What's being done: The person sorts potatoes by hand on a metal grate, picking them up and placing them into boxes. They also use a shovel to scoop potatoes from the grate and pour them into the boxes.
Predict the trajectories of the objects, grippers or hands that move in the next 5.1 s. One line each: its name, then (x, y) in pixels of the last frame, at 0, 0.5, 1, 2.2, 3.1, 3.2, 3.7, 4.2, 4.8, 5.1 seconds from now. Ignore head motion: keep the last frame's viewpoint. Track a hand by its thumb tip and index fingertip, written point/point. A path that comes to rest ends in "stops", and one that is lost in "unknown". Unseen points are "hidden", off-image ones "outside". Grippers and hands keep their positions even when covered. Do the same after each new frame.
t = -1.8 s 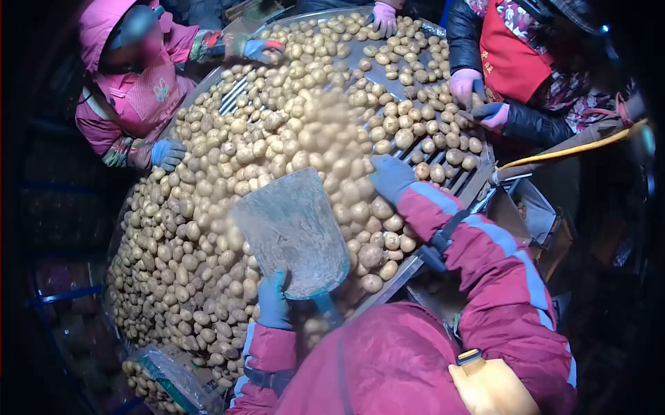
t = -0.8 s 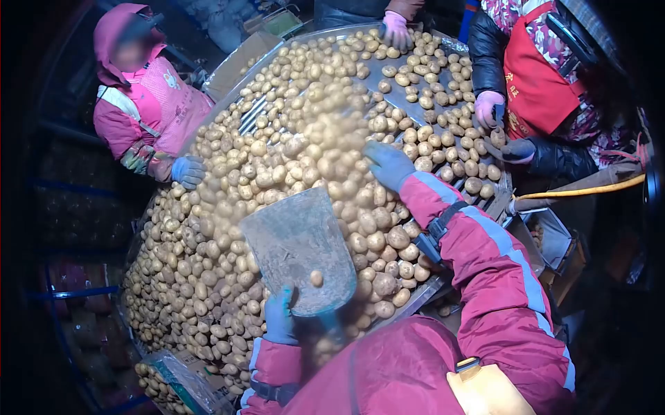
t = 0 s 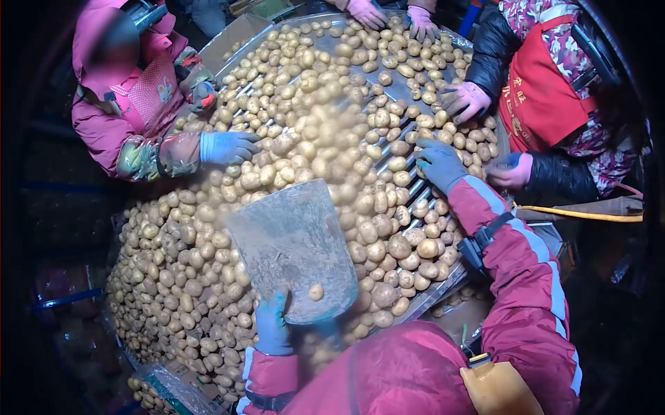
worn teal scoop shovel: (296, 251) (299, 246) (298, 245) (281, 254) (281, 251) (282, 251) (287, 248) (288, 248) (292, 261) (293, 264)
small yellow potato: (316, 293) (316, 281) (315, 279) (294, 271) (299, 275) (309, 272) (316, 268) (318, 270) (324, 283) (323, 286)
small yellow potato: hidden hidden hidden hidden (284, 277) (295, 271) (302, 270) (304, 273) (309, 286) (309, 288)
left hand: (282, 290)/(279, 276) (288, 282)/(285, 272) (287, 282)/(283, 270) (272, 289)/(271, 280) (270, 286)/(271, 277) (272, 286)/(272, 276) (275, 281)/(276, 273) (276, 285)/(276, 274) (281, 299)/(277, 287) (281, 300)/(281, 290)
right hand: (417, 157)/(418, 156) (387, 119)/(383, 110) (358, 138)/(354, 136) (360, 101)/(357, 98) (360, 113)/(350, 102) (356, 112)/(346, 101) (348, 124)/(344, 114) (370, 134)/(352, 127) (394, 162)/(390, 153) (390, 166)/(391, 164)

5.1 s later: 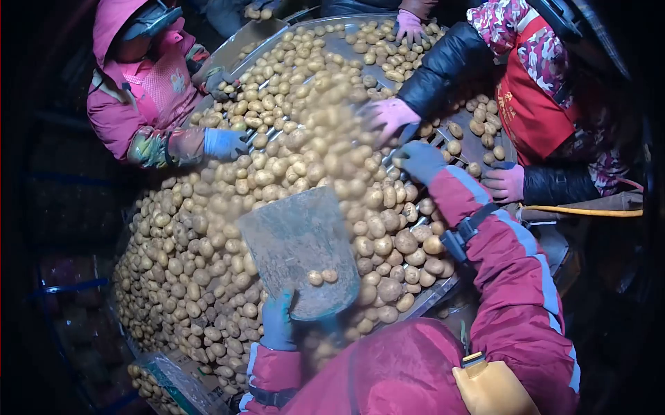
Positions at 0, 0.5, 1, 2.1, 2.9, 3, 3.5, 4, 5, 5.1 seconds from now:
worn teal scoop shovel: (301, 253) (304, 251) (305, 247) (298, 272) (291, 280) (291, 280) (296, 280) (289, 283) stops
small yellow potato: (330, 276) (332, 274) (334, 270) (328, 294) (322, 300) (322, 301) (325, 301) (321, 302) stops
small yellow potato: (316, 278) (318, 275) (318, 271) (312, 292) (306, 301) (307, 301) (311, 301) (305, 303) stops
left hand: (288, 288)/(288, 279) (289, 285)/(289, 275) (292, 281)/(292, 271) (285, 307)/(289, 297) (281, 315)/(282, 303) stops
right hand: (399, 162)/(400, 161) (380, 150)/(382, 147) (424, 169)/(414, 172) (428, 198)/(427, 184) (409, 226)/(406, 216) (398, 240)/(400, 229) (361, 220)/(360, 208) (399, 201)/(400, 190) (338, 191)/(337, 182) (349, 171)/(345, 163)

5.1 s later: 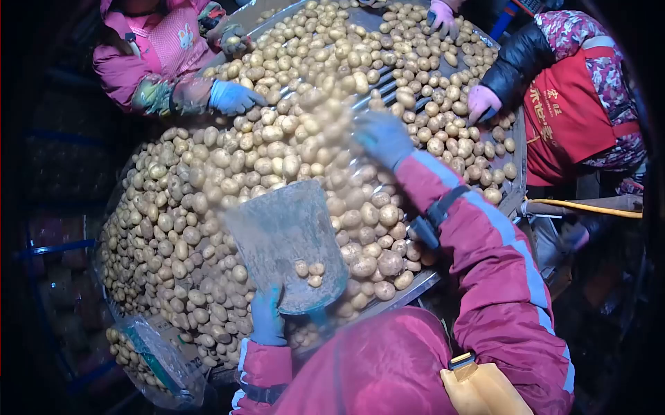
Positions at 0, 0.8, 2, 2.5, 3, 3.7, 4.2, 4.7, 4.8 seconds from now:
worn teal scoop shovel: (289, 247) (289, 245) (287, 245) (285, 251) (294, 240) (351, 256) (388, 297) (396, 293) (393, 301)
small yellow potato: (317, 269) (318, 268) (315, 267) (315, 272) (322, 268) (359, 292) (385, 325) (388, 323) (385, 328)
small yellow potato: (301, 269) (303, 268) (300, 267) (300, 273) (307, 267) (347, 284) (376, 318) (380, 315) (377, 321)
small yellow potato: (315, 280) (316, 280) (313, 279) (313, 285) (319, 280) (350, 300) (373, 332) (376, 329) (374, 334)
small yellow potato: hidden hidden (283, 270) (300, 259) (308, 249) (358, 271) (389, 309) (394, 305) (391, 312)
greenish yellow potato: hidden hidden hidden hidden (431, 166) (451, 321) (479, 366) (479, 370) (475, 375)
left hand: (276, 282)/(278, 272) (276, 281)/(277, 271) (276, 280)/(278, 269) (273, 289)/(275, 280) (273, 280)/(276, 270) (304, 292)/(313, 273) (338, 322)/(347, 309) (343, 322)/(350, 305) (341, 325)/(350, 311)
right hand: (363, 135)/(360, 126) (416, 109)/(418, 103) (366, 117)/(364, 108) (357, 127)/(358, 120) (441, 164)/(418, 149) (459, 320)/(451, 298) (489, 367)/(485, 355) (490, 371)/(482, 357) (488, 375)/(475, 362)

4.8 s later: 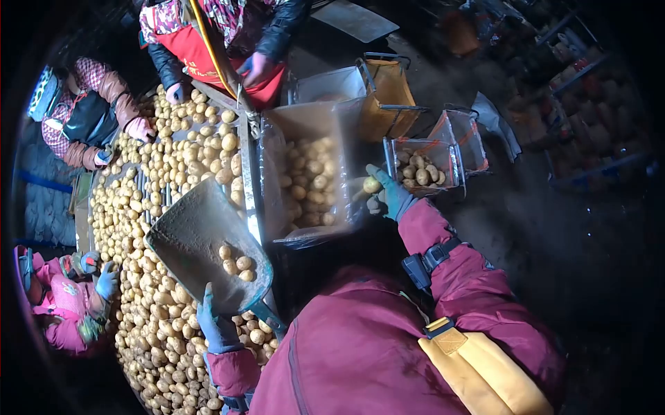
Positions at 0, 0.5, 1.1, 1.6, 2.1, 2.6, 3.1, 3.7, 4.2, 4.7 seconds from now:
worn teal scoop shovel: (211, 247) (220, 244) (217, 238) (177, 316) (171, 307) (170, 305) (174, 313) (180, 304) (185, 298) (186, 303)
small yellow potato: (245, 264) (254, 260) (250, 254) (203, 310) (192, 298) (191, 295) (193, 301) (199, 293) (204, 288) (205, 292)
small yellow potato: (231, 267) (239, 263) (236, 257) (196, 319) (188, 308) (186, 305) (189, 312) (195, 302) (200, 297) (201, 302)
small yellow potato: (247, 275) (256, 273) (253, 265) (209, 318) (199, 305) (197, 302) (199, 308) (205, 299) (210, 294) (211, 299)
small yellow potato: (226, 252) (235, 248) (232, 243) (187, 311) (180, 301) (178, 298) (181, 306) (187, 296) (192, 291) (193, 296)
greenish yellow potato: (372, 185) (399, 203) hidden hidden hidden hidden hidden hidden hidden hidden
left hand: (207, 292)/(212, 282) (214, 289)/(221, 283) (215, 275)/(223, 270) (189, 344)/(193, 339) (182, 332)/(187, 329) (180, 329)/(185, 326) (185, 336)/(190, 331) (188, 325)/(195, 322) (194, 320)/(199, 319) (195, 324)/(200, 323)
right hand: (373, 169)/(356, 183) (397, 184)/(382, 206) (416, 147)/(400, 157) (194, 233)/(187, 222) (191, 200)/(180, 197) (175, 223)/(166, 222) (186, 180)/(189, 178) (182, 194)/(178, 188) (173, 195)/(171, 188) (175, 197)/(174, 190)

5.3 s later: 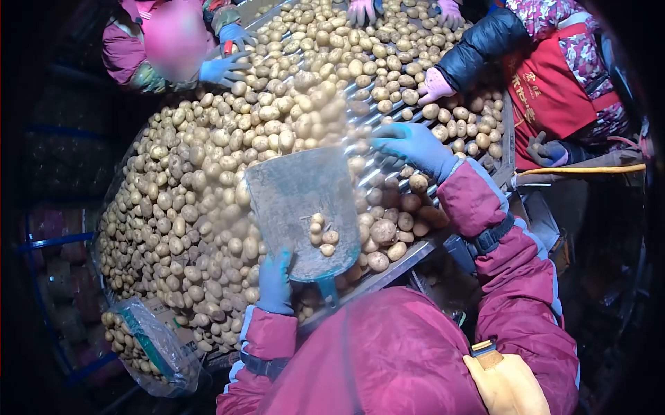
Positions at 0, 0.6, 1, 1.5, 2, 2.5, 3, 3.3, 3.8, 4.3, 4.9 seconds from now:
worn teal scoop shovel: (303, 214) (295, 215) (288, 220) (285, 225) (286, 223) (290, 232) (324, 216) (389, 228) (418, 239) (385, 240) (291, 221)
small yellow potato: (330, 238) (324, 238) (317, 241) (314, 246) (315, 247) (318, 257) (342, 249) (392, 265) (409, 276) (389, 275) (317, 247)
small yellow potato: (316, 238) (309, 238) (303, 242) (299, 246) (300, 246) (303, 255) (327, 245) (381, 257) (403, 266) (379, 266) (302, 244)
small yellow potato: (327, 249) (320, 251) (316, 254) (313, 257) (312, 258) (314, 270) (335, 261) (383, 274) (399, 282) (380, 283) (312, 258)
small yellow potato: (318, 219) (311, 222) (304, 227) (301, 231) (302, 231) (306, 240) (335, 230) (394, 245) (417, 257) (391, 254) (307, 230)
tiny yellow potato: (316, 228) (323, 228) (317, 231) (313, 234) (315, 235) (318, 246) (345, 238) (399, 256) (419, 268) (396, 265) (317, 237)
small brownish potato: hidden hidden hidden hidden hidden hidden (443, 270) (471, 323) (477, 316) (484, 308) (287, 229)
small tan potato: hidden hidden hidden hidden hidden hidden (434, 243) (468, 304) hidden hidden hidden
left hand: (287, 248)/(287, 239) (279, 251)/(279, 242) (273, 256)/(275, 247) (271, 261)/(275, 254) (270, 259)/(272, 248) (270, 267)/(271, 255) (293, 251)/(295, 240) (352, 257)/(355, 243) (370, 259)/(379, 250) (352, 266)/(356, 254) (269, 256)/(273, 249)
right hand: (377, 141)/(368, 141) (403, 164)/(406, 158) (357, 199)/(352, 196) (393, 170)/(386, 166) (367, 182)/(372, 172) (367, 171)/(372, 179) (444, 239)/(424, 246) (477, 303)/(458, 302) (522, 376)/(510, 366) (517, 289)/(487, 281) (394, 173)/(385, 170)

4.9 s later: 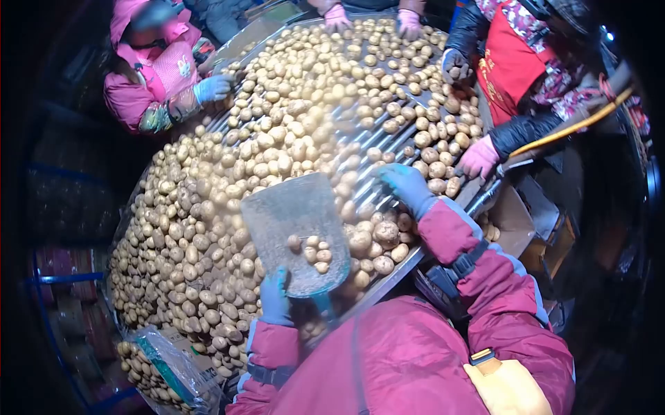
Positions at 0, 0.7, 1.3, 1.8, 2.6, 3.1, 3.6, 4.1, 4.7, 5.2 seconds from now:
worn teal scoop shovel: (297, 234) (274, 235) (279, 238) (287, 234) (272, 246) (273, 247) (276, 243) (278, 239) (271, 244) (272, 243)
small yellow potato: (324, 255) (302, 247) (308, 251) (316, 247) (303, 257) (303, 258) (306, 254) (307, 252) (299, 254) (301, 253)
small yellow potato: (310, 254) (289, 250) (295, 253) (303, 249) (291, 260) (290, 261) (293, 257) (294, 253) (287, 257) (288, 256)
small yellow potato: (321, 267) (301, 259) (308, 262) (316, 258) (304, 269) (304, 269) (307, 266) (307, 262) (300, 264) (302, 263)
small yellow potato: (313, 241) (288, 238) (295, 241) (303, 236) (289, 248) (289, 249) (292, 245) (294, 242) (286, 245) (288, 245)
tiny yellow potato: (323, 246) (299, 239) (305, 242) (314, 238) (300, 249) (299, 250) (303, 246) (304, 243) (296, 246) (297, 245)
small brownish potato: (294, 242) (277, 240) (284, 242) (291, 237) (278, 251) (278, 251) (280, 248) (283, 245) (276, 249) (277, 248)
tiny yellow potato: hidden hidden hidden hidden hidden hidden hidden (272, 247) (282, 266) (283, 265)
left hand: (281, 268)/(284, 262) (266, 266)/(271, 259) (272, 270)/(275, 266) (278, 264)/(282, 259) (265, 281)/(271, 275) (266, 280)/(271, 273) (268, 276)/(273, 270) (268, 271)/(274, 265) (264, 275)/(270, 269) (266, 276)/(271, 271)
right hand: (383, 175)/(375, 175) (357, 137)/(355, 133) (346, 148)/(350, 145) (322, 170)/(318, 173) (373, 164)/(371, 157) (349, 169)/(351, 161) (337, 170)/(344, 165) (288, 140)/(287, 129) (322, 118)/(319, 110) (335, 121)/(338, 117)

